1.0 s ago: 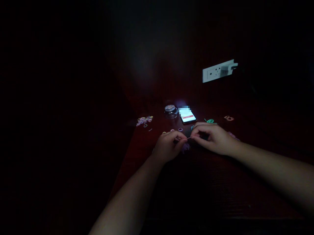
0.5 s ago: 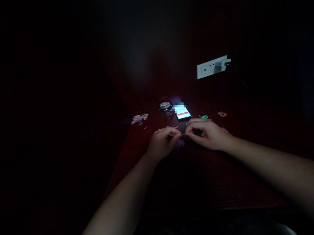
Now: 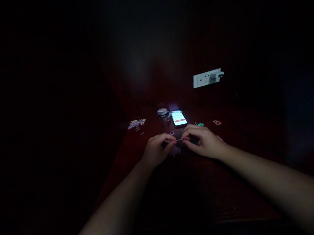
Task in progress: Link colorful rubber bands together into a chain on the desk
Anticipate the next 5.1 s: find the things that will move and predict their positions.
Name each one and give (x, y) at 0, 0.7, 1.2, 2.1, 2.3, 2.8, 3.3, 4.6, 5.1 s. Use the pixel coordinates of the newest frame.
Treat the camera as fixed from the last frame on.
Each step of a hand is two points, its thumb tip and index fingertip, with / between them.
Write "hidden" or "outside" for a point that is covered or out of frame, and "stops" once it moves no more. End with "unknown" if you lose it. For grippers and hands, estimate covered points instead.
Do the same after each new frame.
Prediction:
pale green rubber band: (179, 140) (179, 140) (178, 142) (177, 146) (175, 146) (178, 145) (186, 138) hidden hidden
left hand: (176, 142)/(176, 141) (173, 140)/(173, 138) (172, 140)/(173, 138) (173, 145)/(174, 142) (172, 146)/(173, 142) (172, 145)/(173, 142) (169, 142)/(170, 141) (138, 130)/(138, 127) (142, 137)/(143, 134)
right hand: (184, 141)/(183, 141) (185, 140)/(184, 141) (184, 142)/(184, 144) (184, 152)/(182, 153) (184, 152)/(182, 152) (186, 148)/(186, 149) (195, 139)/(196, 140) (218, 126)/(222, 128) (212, 122)/(217, 125)

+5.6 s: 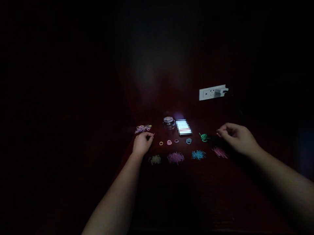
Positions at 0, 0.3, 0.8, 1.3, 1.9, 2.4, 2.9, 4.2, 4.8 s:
pale green rubber band: (216, 135) (199, 135) hidden hidden hidden hidden hidden hidden hidden
thin pink rubber band: (154, 134) (166, 135) (178, 145) (179, 147) (180, 149) (181, 147) (182, 148) (182, 148) (180, 149)
left hand: (152, 137)/(154, 135) (163, 138)/(166, 137) (177, 146)/(177, 144) (178, 147)/(177, 145) (177, 148)/(177, 144) (178, 148)/(177, 143) (178, 148)/(179, 144) (180, 150)/(180, 148) (178, 150)/(178, 150)
right hand: (217, 130)/(221, 135) (201, 140)/(203, 142) (182, 146)/(180, 147) (182, 149)/(182, 150) (184, 148)/(184, 149) (185, 148)/(184, 149) (185, 148)/(185, 149) (184, 149)/(185, 150) (184, 150)/(185, 152)

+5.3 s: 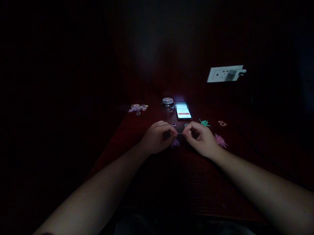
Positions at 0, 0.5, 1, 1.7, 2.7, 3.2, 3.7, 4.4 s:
left hand: (176, 135)/(177, 136) (176, 136)/(177, 136) (178, 138)/(178, 138) (178, 136)/(178, 137) (168, 136)/(170, 135) (163, 130)/(166, 128) (142, 119)/(140, 118) (151, 115)/(148, 111)

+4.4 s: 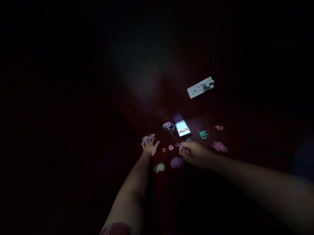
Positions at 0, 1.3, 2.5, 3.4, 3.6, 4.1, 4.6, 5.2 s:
left hand: (159, 141)/(156, 139) (180, 150)/(182, 147) (177, 149)/(177, 149) (177, 153)/(180, 148) (178, 151)/(180, 151) (179, 152)/(180, 151) (178, 152)/(179, 147) (176, 150)/(177, 150)
right hand: (181, 154)/(183, 156) (182, 147)/(179, 146) (180, 153)/(179, 149) (179, 149)/(181, 151) (180, 150)/(184, 153) (180, 152)/(181, 152) stops

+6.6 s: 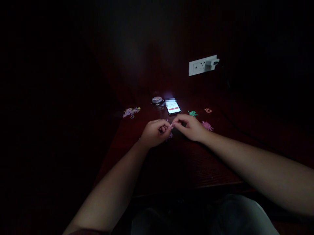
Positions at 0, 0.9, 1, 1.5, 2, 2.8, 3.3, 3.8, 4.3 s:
pink rubber band: (172, 126) (170, 123) (170, 123) (169, 122) (171, 122) (159, 117) (160, 121) stops
left hand: (172, 129)/(171, 130) (171, 127)/(170, 124) (171, 127)/(170, 124) (170, 124)/(170, 125) (170, 125)/(168, 126) (156, 119)/(156, 120) (156, 123)/(157, 123) (141, 118)/(144, 116) (137, 120)/(135, 117)
right hand: (173, 125)/(173, 127) (173, 123)/(173, 127) (173, 123)/(173, 128) (171, 125)/(173, 127) (173, 123)/(175, 126) (177, 117)/(176, 120) stops

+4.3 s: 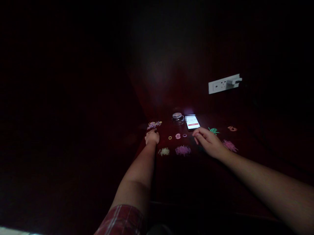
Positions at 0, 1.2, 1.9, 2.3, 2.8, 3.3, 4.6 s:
blue rubber band: (155, 130) (188, 140) (187, 140) (187, 140) (187, 141) (187, 142) (188, 143)
left hand: (159, 132)/(157, 130) (189, 143)/(187, 142) (188, 143)/(188, 139) (187, 143)/(187, 141) (187, 143)/(187, 142) (188, 144)/(188, 143) (188, 142)/(188, 144)
right hand: (195, 134)/(193, 138) (190, 143)/(188, 140) (191, 142)/(189, 141) (191, 143)/(190, 139) (190, 142)/(190, 141) stops

